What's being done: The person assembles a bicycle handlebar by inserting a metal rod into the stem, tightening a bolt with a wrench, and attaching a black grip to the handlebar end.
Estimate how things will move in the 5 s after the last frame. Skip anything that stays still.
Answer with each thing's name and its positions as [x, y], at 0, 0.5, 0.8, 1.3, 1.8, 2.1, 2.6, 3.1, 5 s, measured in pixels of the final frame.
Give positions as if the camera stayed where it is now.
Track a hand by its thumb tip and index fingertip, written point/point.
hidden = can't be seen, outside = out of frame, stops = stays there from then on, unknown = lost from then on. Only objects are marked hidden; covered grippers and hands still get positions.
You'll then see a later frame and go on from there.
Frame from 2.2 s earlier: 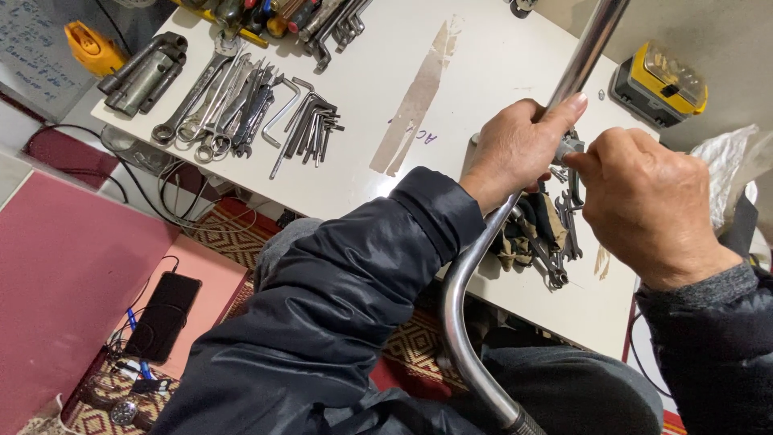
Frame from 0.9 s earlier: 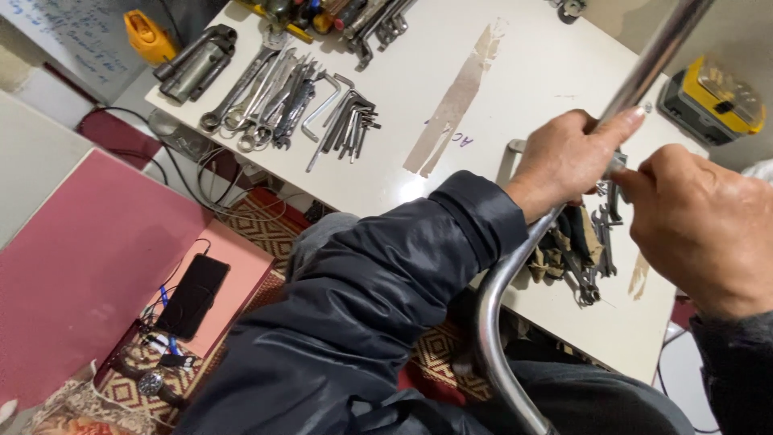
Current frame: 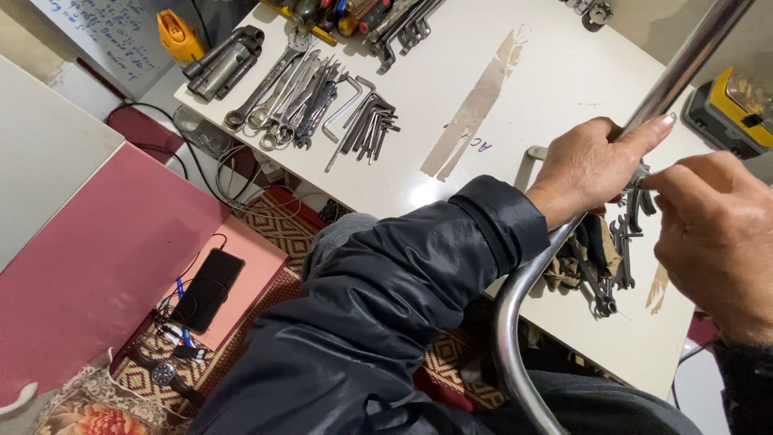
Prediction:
chrome bicycle handlebar with stem: [614, 169] [610, 167] [611, 166] [613, 168] [613, 167] [612, 169] [615, 168] [623, 172] [662, 181]
dark socket-end wrench: [646, 179] [642, 178] [641, 179] [643, 181] [646, 182] [643, 178] [649, 172] [670, 185] [732, 190]
left hand: [671, 115]/[636, 162] [668, 115]/[634, 162] [670, 116]/[634, 162] [671, 117]/[637, 161] [672, 116]/[638, 162] [670, 120]/[639, 161] [672, 125]/[639, 164] [674, 122]/[641, 156] [693, 129]/[675, 177]
right hand: [664, 190]/[652, 183] [676, 190]/[653, 182] [648, 171]/[685, 197] [655, 176]/[682, 201] [655, 175]/[678, 192] [653, 172]/[686, 203] [650, 164]/[673, 222] [677, 186]/[687, 232] outside/[771, 275]

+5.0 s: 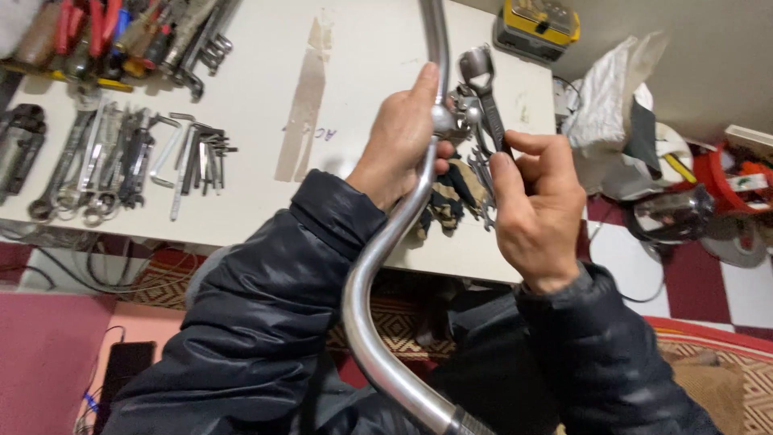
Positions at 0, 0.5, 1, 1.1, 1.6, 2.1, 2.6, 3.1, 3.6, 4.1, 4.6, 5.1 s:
chrome bicycle handlebar with stem: [440, 121] [438, 126] [439, 140] [432, 130] [414, 126] [373, 106] [356, 91] [384, 107] [421, 131] [438, 157] [450, 166] [454, 169]
dark socket-end wrench: [489, 109] [600, 109] [500, 116] [581, 139] [489, 175] [442, 190] [448, 184] [424, 165] stops
left hand: [434, 70]/[452, 113] [428, 72]/[454, 115] [422, 77]/[451, 120] [421, 74]/[449, 116] [417, 71]/[424, 110] [383, 51]/[376, 85] [344, 29]/[360, 70] [389, 52]/[393, 79] [436, 98]/[433, 118] [463, 143]/[446, 147] [478, 163]/[455, 153] [482, 166]/[457, 157]
right hand: [550, 165]/[543, 166] [614, 185]/[624, 177] [524, 183]/[537, 166] [590, 189]/[625, 169] [509, 195]/[512, 186] [450, 208]/[452, 190] [437, 171]/[434, 175] [449, 162]/[421, 169] [449, 124]/[434, 159] [454, 163]/[446, 171] [470, 186]/[465, 185] [472, 195]/[463, 197]

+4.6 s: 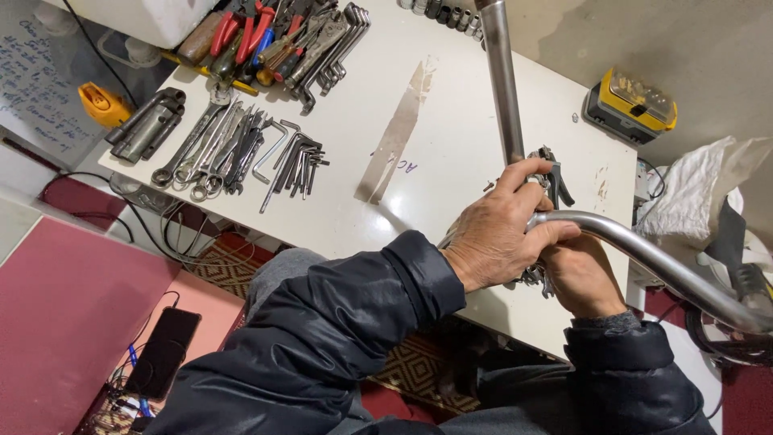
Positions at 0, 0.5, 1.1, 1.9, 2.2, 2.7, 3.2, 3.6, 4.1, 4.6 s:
chrome bicycle handlebar with stem: [529, 221] [533, 225] [529, 231] [528, 247] [525, 232] [513, 175] [471, 144] [475, 146] [474, 144] [487, 142]
long thin metal stem bolt rod: hidden hidden hidden hidden [529, 267] [553, 263] [527, 207] [489, 177] [468, 174] [468, 174]
left hand: [572, 227]/[547, 212] [574, 231]/[547, 216] [572, 239]/[548, 226] [567, 249]/[549, 260] [562, 228]/[545, 245] [552, 161]/[525, 175] [508, 105]/[480, 130] [509, 103]/[482, 130] [506, 96]/[480, 125] [514, 96]/[496, 125]
right hand: [540, 244]/[534, 241] [541, 253]/[530, 253] [521, 266]/[513, 254] [517, 276]/[516, 291] [529, 271]/[522, 289] [603, 331]/[598, 355] [567, 269]/[557, 277] [472, 224]/[490, 248] [475, 241]/[485, 249] [416, 357]/[404, 314]

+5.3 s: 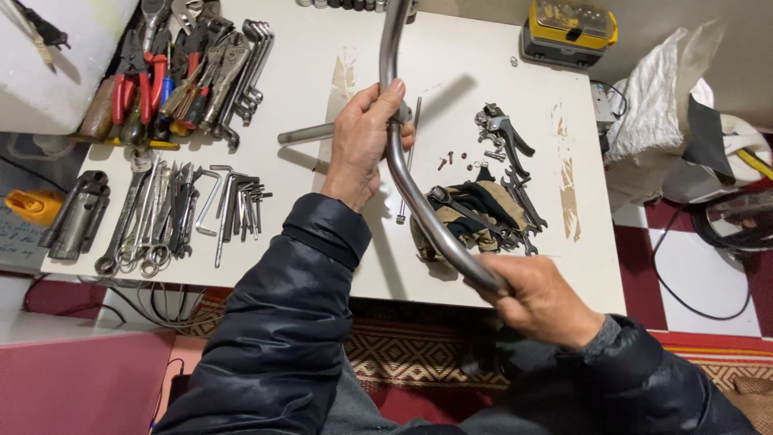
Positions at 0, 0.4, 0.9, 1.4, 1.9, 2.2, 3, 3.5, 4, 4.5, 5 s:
chrome bicycle handlebar with stem: [394, 115] [399, 112] [408, 121] [405, 126] [403, 126] [404, 126] [405, 128] [408, 131] [404, 130] [399, 127] [426, 101]
dark socket-end wrench: [466, 211] [466, 211] [466, 211] hidden hidden hidden [502, 201] [534, 176] [543, 192] [542, 188] [543, 198]
left hand: [400, 83]/[405, 92] [394, 85]/[398, 98] [402, 96]/[408, 116] [401, 100]/[408, 121] [430, 125]/[404, 119] [423, 129]/[383, 110] [401, 153]/[390, 157] [425, 173]/[417, 194] [426, 164]/[424, 180] [418, 152]/[421, 159] [426, 125]/[429, 138]
right hand: [488, 285]/[466, 281] [498, 239]/[498, 241] [488, 251]/[487, 244] [479, 265]/[478, 241] [526, 243]/[505, 214] [504, 235]/[494, 218] [512, 231]/[488, 207] [546, 200]/[539, 172] [563, 214]/[553, 191] [547, 206]/[553, 196] [542, 162]/[555, 151]

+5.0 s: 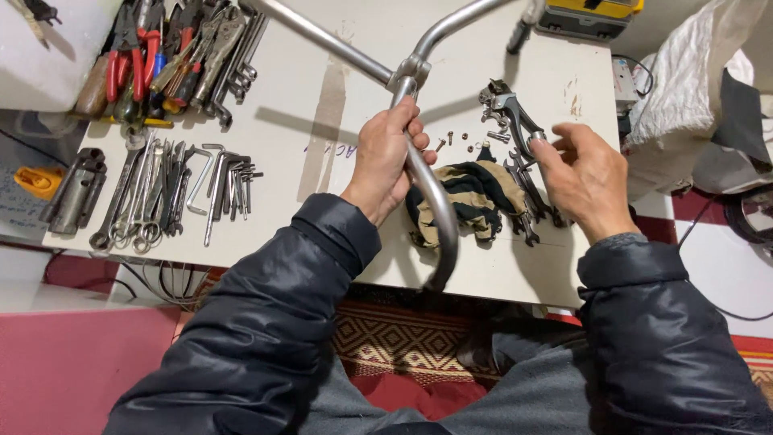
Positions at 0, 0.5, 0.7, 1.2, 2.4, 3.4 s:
chrome bicycle handlebar with stem: [412, 73] [501, 54] [536, 63] [526, 19] [443, 103] [449, 102]
left hand: [412, 98]/[415, 113] [471, 97]/[463, 117] [491, 112]/[494, 117] [504, 78]/[504, 42] outside outside
right hand: [539, 140]/[557, 128] [587, 96]/[688, 37] [604, 108]/[674, 53] [554, 106]/[568, 126] [497, 61]/[473, 9] [515, 90]/[507, 38]

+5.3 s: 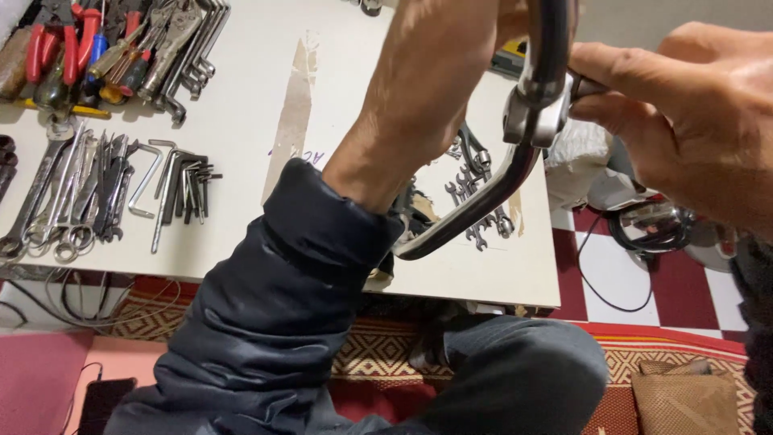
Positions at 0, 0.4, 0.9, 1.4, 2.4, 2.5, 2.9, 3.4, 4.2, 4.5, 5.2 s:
chrome bicycle handlebar with stem: [537, 111] [600, 76] [595, 88] [610, 97] [584, 101] [577, 98] [517, 106] [488, 124] [507, 124] [506, 131] [511, 145]
right hand: [580, 99]/[560, 46] [637, 85]/[627, 40] [623, 104]/[615, 73] [627, 106]/[625, 73] [595, 114]/[582, 108] [589, 108]/[578, 100] [526, 113]/[515, 112] [493, 129]/[478, 141] [512, 130]/[493, 134] [510, 147]/[498, 128] [517, 166]/[501, 123]

